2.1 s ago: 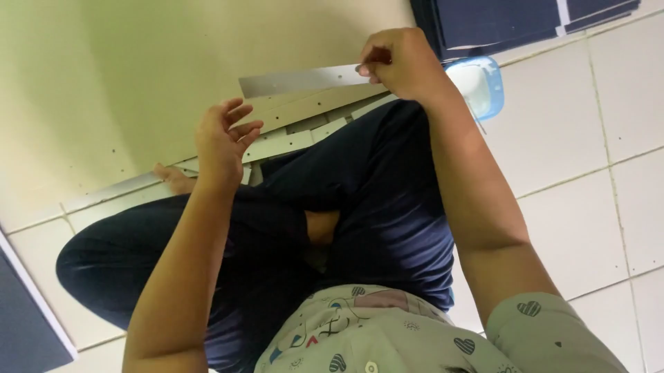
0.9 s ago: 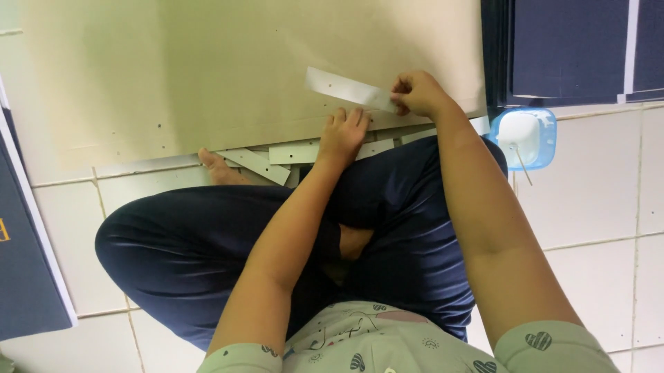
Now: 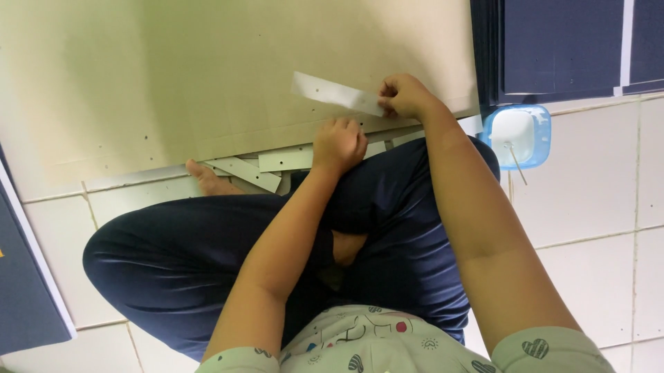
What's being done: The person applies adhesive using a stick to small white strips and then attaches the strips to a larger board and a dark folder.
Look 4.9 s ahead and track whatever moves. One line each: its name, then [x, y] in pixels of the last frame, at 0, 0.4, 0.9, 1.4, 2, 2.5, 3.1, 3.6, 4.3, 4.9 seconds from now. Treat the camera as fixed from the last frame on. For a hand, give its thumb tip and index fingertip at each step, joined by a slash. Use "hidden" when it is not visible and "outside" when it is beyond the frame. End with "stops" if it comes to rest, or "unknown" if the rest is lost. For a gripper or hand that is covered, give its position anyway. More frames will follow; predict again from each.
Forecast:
white cardboard strip with two holes: [340, 95] [335, 116] [342, 122] stops
left hand: [360, 132]/[353, 135] [314, 140]/[299, 136] [317, 137]/[310, 136] [313, 135]/[317, 139] [313, 134]/[317, 138] [313, 136]/[317, 139] [312, 137]/[316, 140] stops
right hand: [377, 101]/[379, 104] [374, 116]/[376, 114] [381, 114]/[379, 114] [381, 119]/[377, 116] [382, 133]/[372, 116] stops

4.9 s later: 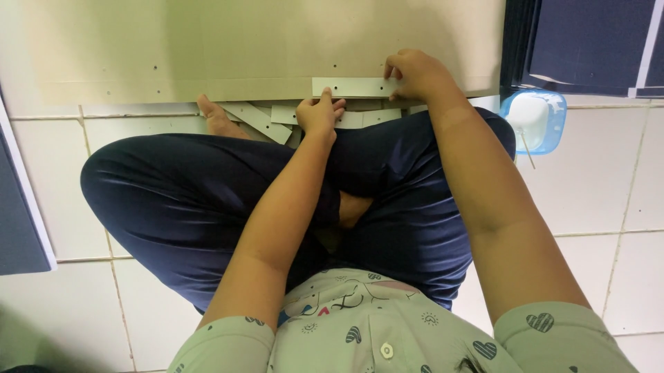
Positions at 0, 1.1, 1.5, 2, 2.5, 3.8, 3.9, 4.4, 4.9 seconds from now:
large beige board: [270, 49] [267, 40] [262, 36] [262, 31] [257, 30] [267, 39] stops
left hand: [326, 88]/[327, 98] [325, 86]/[327, 95] [320, 79]/[324, 92] [330, 103]/[333, 60] [335, 85]/[343, 72] [325, 94]/[331, 85] [325, 95]/[331, 87] [324, 99]/[323, 92] [326, 102]/[323, 92]
right hand: [394, 102]/[390, 81] [365, 111]/[369, 78] [357, 86]/[365, 95] [361, 78]/[369, 91] [373, 79]/[374, 87] [395, 97]/[391, 85] [396, 95]/[389, 85] [391, 100]/[389, 78] [390, 98]/[389, 78]

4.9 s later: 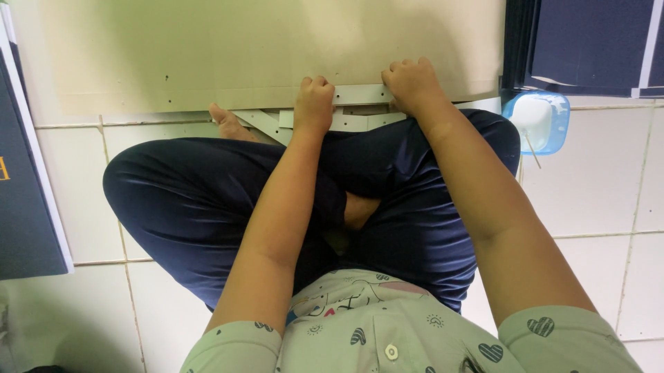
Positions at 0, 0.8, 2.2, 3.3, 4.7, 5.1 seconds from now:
left hand: [331, 107]/[328, 98] [325, 97]/[328, 95] [311, 84]/[310, 79] [310, 83]/[308, 78] [338, 92]/[343, 90] [340, 93]/[346, 86]
right hand: [393, 103]/[392, 83] [392, 97]/[388, 81] [406, 80]/[403, 81] [403, 80]/[401, 82] [380, 84]/[380, 87] [382, 81]/[383, 87]

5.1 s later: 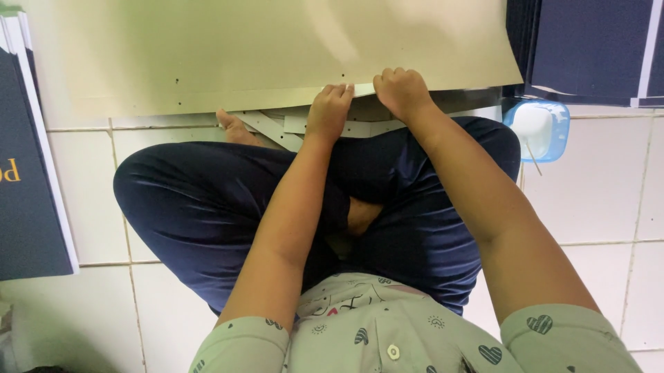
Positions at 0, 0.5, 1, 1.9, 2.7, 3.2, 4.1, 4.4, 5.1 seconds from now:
thin stack of white cardboard strips: hidden [335, 122] [335, 122] [342, 47] [342, 46] [340, 48] [353, 51] stops
left hand: [345, 97]/[350, 89] [330, 131]/[333, 116] [334, 132]/[328, 113] [348, 69]/[342, 58] [347, 66]/[344, 56] [344, 67]/[342, 59] [355, 78]/[356, 63] [356, 76]/[357, 64] [355, 80]/[358, 69]
right hand: [386, 85]/[387, 90] [362, 122]/[368, 109] [344, 129]/[340, 107] [340, 70]/[339, 70] [341, 73]/[338, 68] [344, 71]/[340, 69] [354, 63]/[355, 59] [354, 64]/[353, 60] [359, 68]/[355, 65]

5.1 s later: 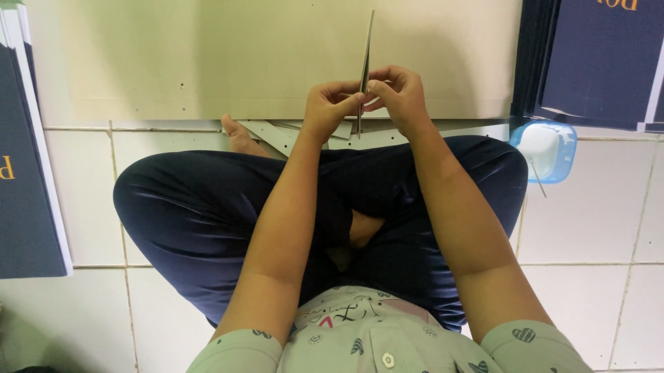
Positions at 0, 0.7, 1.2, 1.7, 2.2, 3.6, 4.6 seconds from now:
thin stack of white cardboard strips: [366, 73] [359, 70] [360, 70] [365, 74] [363, 72] [340, 72] [350, 87]
left hand: [366, 97]/[369, 86] [362, 93]/[366, 85] [359, 95]/[366, 88] [361, 94]/[367, 90] [357, 92]/[367, 89] [342, 77]/[347, 83] [322, 72]/[342, 71]
right hand: [371, 85]/[366, 81] [362, 83]/[362, 79] [366, 78]/[364, 80] [367, 79]/[363, 83] [371, 78]/[365, 82] [395, 67]/[387, 67] [354, 103]/[357, 89]

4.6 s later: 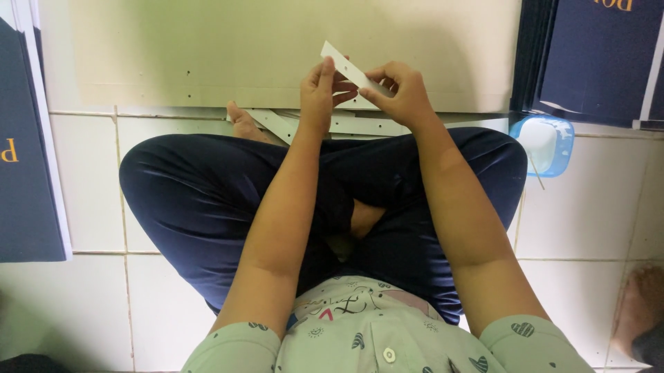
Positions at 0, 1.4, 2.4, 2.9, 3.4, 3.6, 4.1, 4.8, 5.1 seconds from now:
thin stack of white cardboard strips: [356, 75] [526, 142] [532, 124] [527, 150] [526, 149] [523, 150] [500, 162] stops
thin wooden glue stick: [536, 171] [536, 171] [560, 145] [571, 129] [565, 132] [600, 147] [554, 169] [555, 170] [535, 174]
left hand: [329, 59]/[349, 60] [487, 130]/[498, 123] [490, 124]/[495, 112] [487, 138]/[502, 130] [486, 139]/[502, 131] [483, 141]/[494, 134] [467, 161]/[476, 152] stops
right hand: [360, 90]/[363, 77] [537, 182]/[560, 166] [555, 145]/[562, 136] [587, 124]/[576, 138] [587, 129]/[577, 143] [637, 154]/[619, 164] [586, 162]/[584, 179] [575, 161]/[574, 181] [539, 161]/[541, 185]

